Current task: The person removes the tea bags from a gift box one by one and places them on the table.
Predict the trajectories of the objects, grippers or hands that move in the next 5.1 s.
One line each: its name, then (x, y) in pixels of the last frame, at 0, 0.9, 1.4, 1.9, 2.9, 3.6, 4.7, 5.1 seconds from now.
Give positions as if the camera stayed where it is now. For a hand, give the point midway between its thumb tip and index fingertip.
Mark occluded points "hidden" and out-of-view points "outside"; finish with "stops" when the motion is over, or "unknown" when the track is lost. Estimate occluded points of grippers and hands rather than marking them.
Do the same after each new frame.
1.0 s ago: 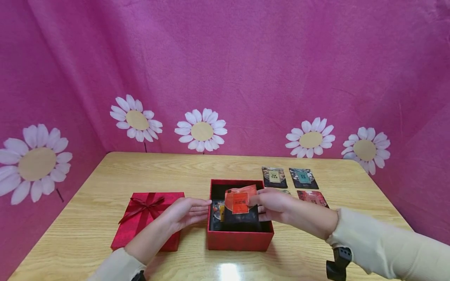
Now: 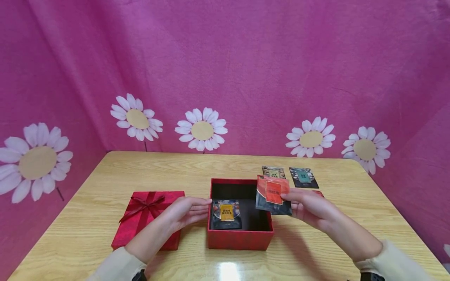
orange-red and black tea bag: (274, 195) (293, 215) (290, 232) stops
right hand: (279, 191) (298, 213) (297, 227) unknown

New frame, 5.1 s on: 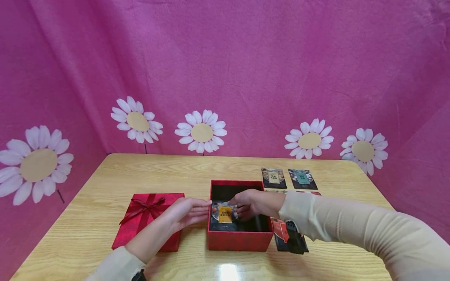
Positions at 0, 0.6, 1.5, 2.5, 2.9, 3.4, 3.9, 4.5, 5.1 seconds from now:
dark tea bag with yellow-orange label: (226, 216) (225, 216) (224, 213) (222, 207) (225, 208) (229, 206) (236, 200) (248, 190) (264, 187)
right hand: (233, 201) (234, 200) (233, 197) (227, 199) (230, 198) (235, 195) (244, 187) (253, 181) (270, 178)

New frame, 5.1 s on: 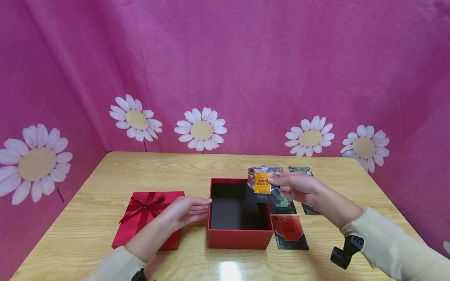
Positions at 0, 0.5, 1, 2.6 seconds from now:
dark tea bag with yellow-orange label: (264, 186) (275, 191) (289, 199) hidden
right hand: (270, 176) (282, 181) (294, 191) unknown

